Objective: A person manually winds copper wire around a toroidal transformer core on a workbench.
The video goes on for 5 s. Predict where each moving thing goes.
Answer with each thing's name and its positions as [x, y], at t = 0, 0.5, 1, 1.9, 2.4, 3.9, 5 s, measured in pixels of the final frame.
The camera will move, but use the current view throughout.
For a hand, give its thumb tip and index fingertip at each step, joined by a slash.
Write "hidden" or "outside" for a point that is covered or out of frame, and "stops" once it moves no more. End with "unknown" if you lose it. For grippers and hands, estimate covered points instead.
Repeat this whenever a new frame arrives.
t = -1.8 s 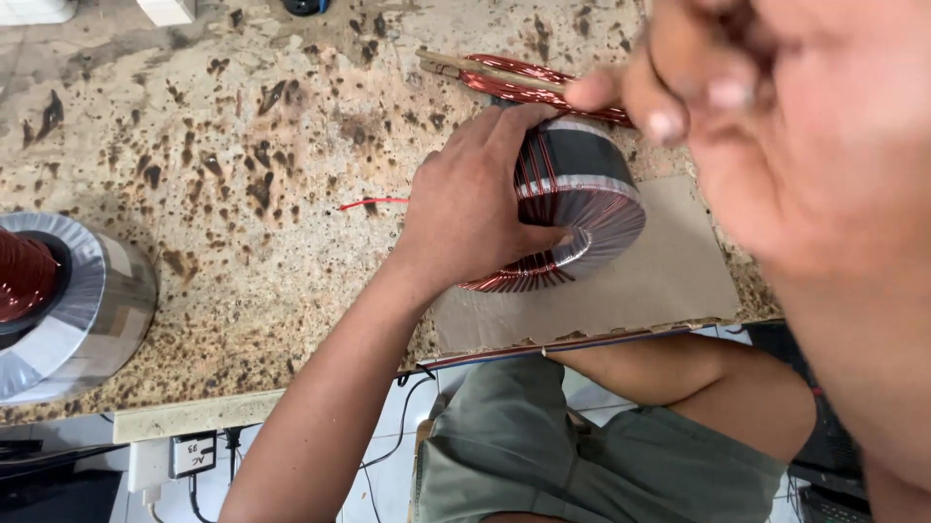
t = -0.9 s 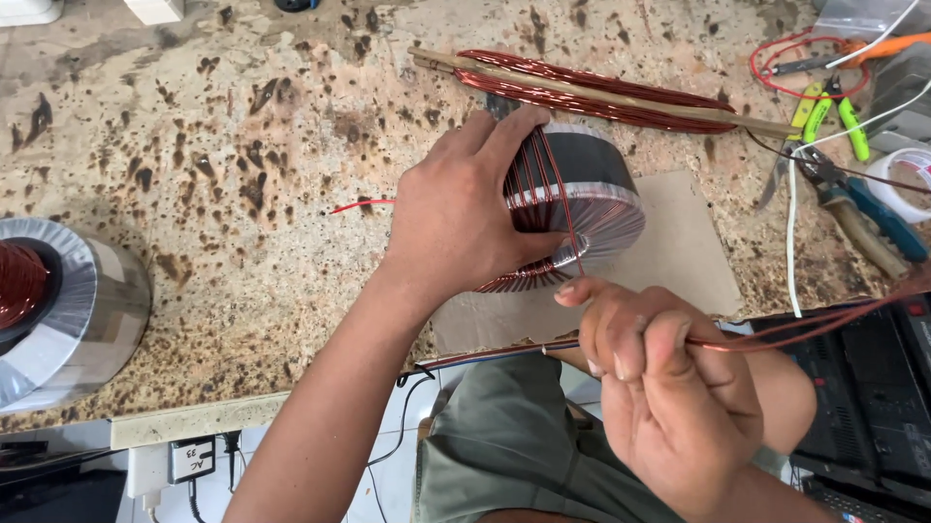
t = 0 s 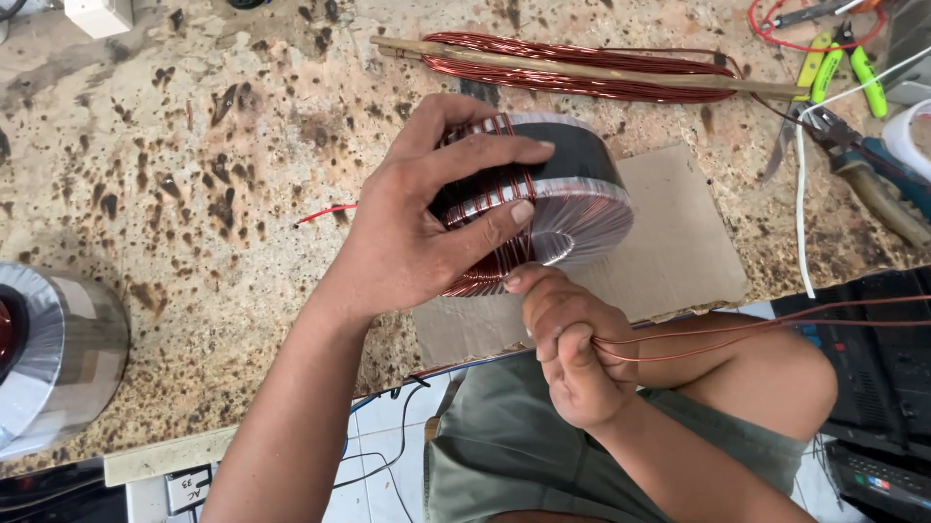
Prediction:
loose copper wire strand: [684, 344] [683, 328] [570, 301] [536, 296] [535, 322] [664, 369] [479, 386]
left hand: [528, 208]/[541, 150] [549, 208]/[551, 173] [539, 198]/[534, 178] [528, 187]/[527, 172] [529, 189]/[525, 172] [526, 207]/[522, 102] [531, 241]/[509, 107]
right hand: [576, 336]/[544, 358] [643, 300]/[611, 342] [565, 386]/[563, 316] [557, 281]/[546, 283] [543, 305]/[541, 312] [526, 246]/[504, 252] [643, 115]/[668, 8]

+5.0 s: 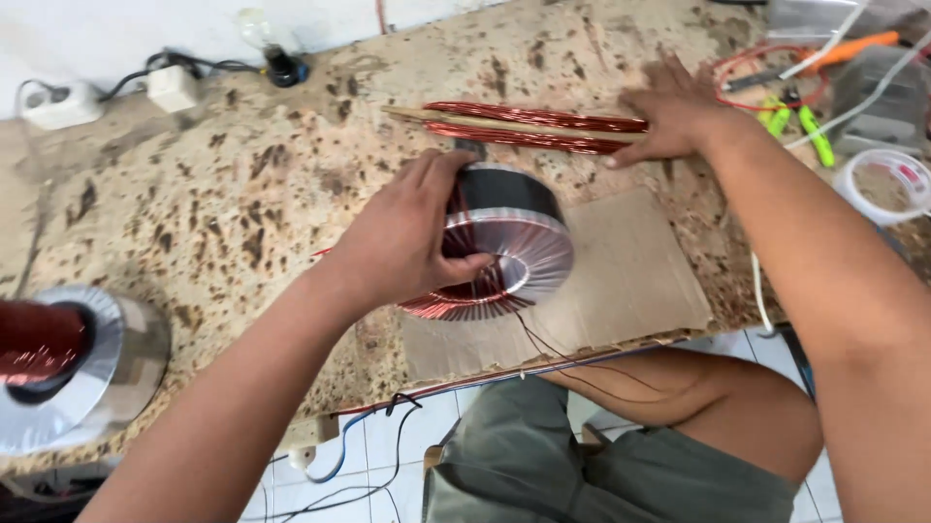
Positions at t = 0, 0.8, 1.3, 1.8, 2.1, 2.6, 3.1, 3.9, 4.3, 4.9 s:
wooden shuttle wound with copper wire: [541, 128] [710, 407] [541, 449] [427, 155] [481, 107] [520, 115] stops
loose copper wire strand: [582, 370] [582, 370] [582, 370] [582, 370] [582, 370] [485, 352] [489, 266] [496, 144] [505, 142] [505, 142]
left hand: [491, 264]/[471, 160] [487, 221]/[451, 140] [514, 267]/[477, 172] [498, 298]/[466, 190] [479, 299]/[444, 185] [487, 277]/[452, 163] [479, 269]/[453, 163] [472, 260]/[454, 155] stops
right hand: [610, 163]/[629, 77] outside/[773, 510] [590, 452]/[579, 471] [480, 195]/[479, 190] [494, 155]/[496, 155] [527, 173]/[520, 189] [650, 17]/[596, 29] [496, 173]/[494, 163] [575, 173]/[562, 170] [465, 287]/[469, 254]

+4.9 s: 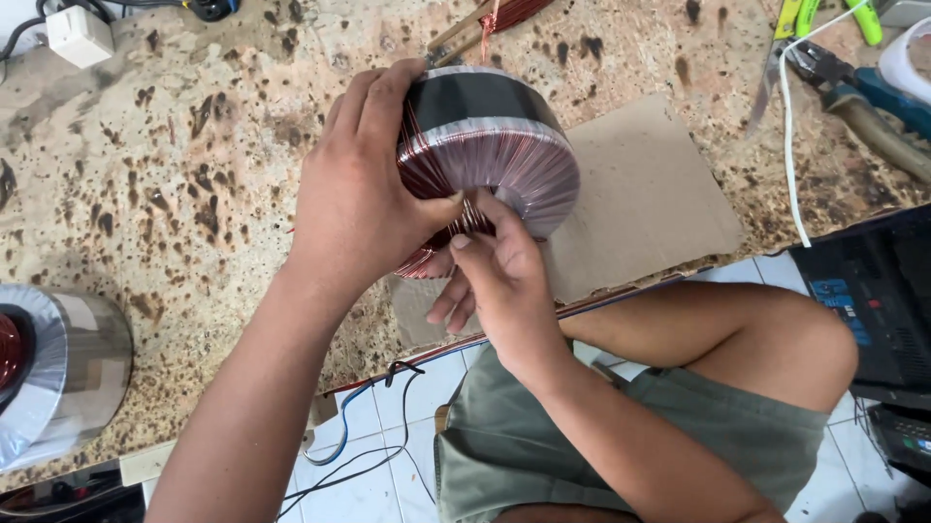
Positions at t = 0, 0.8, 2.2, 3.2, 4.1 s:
toroidal transformer core: [480, 169] [483, 171] [482, 173] [478, 164] [435, 165]
loose copper wire strand: [486, 41] [465, 202] [509, 272] [471, 30] [477, 45]
left hand: [457, 195]/[417, 68] [451, 197]/[419, 68] [461, 196]/[420, 68] [462, 197]/[409, 68] [419, 130]/[391, 46]
right hand: [454, 236]/[456, 196] [434, 222]/[432, 208] [520, 286]/[511, 313] outside/[441, 3] outside

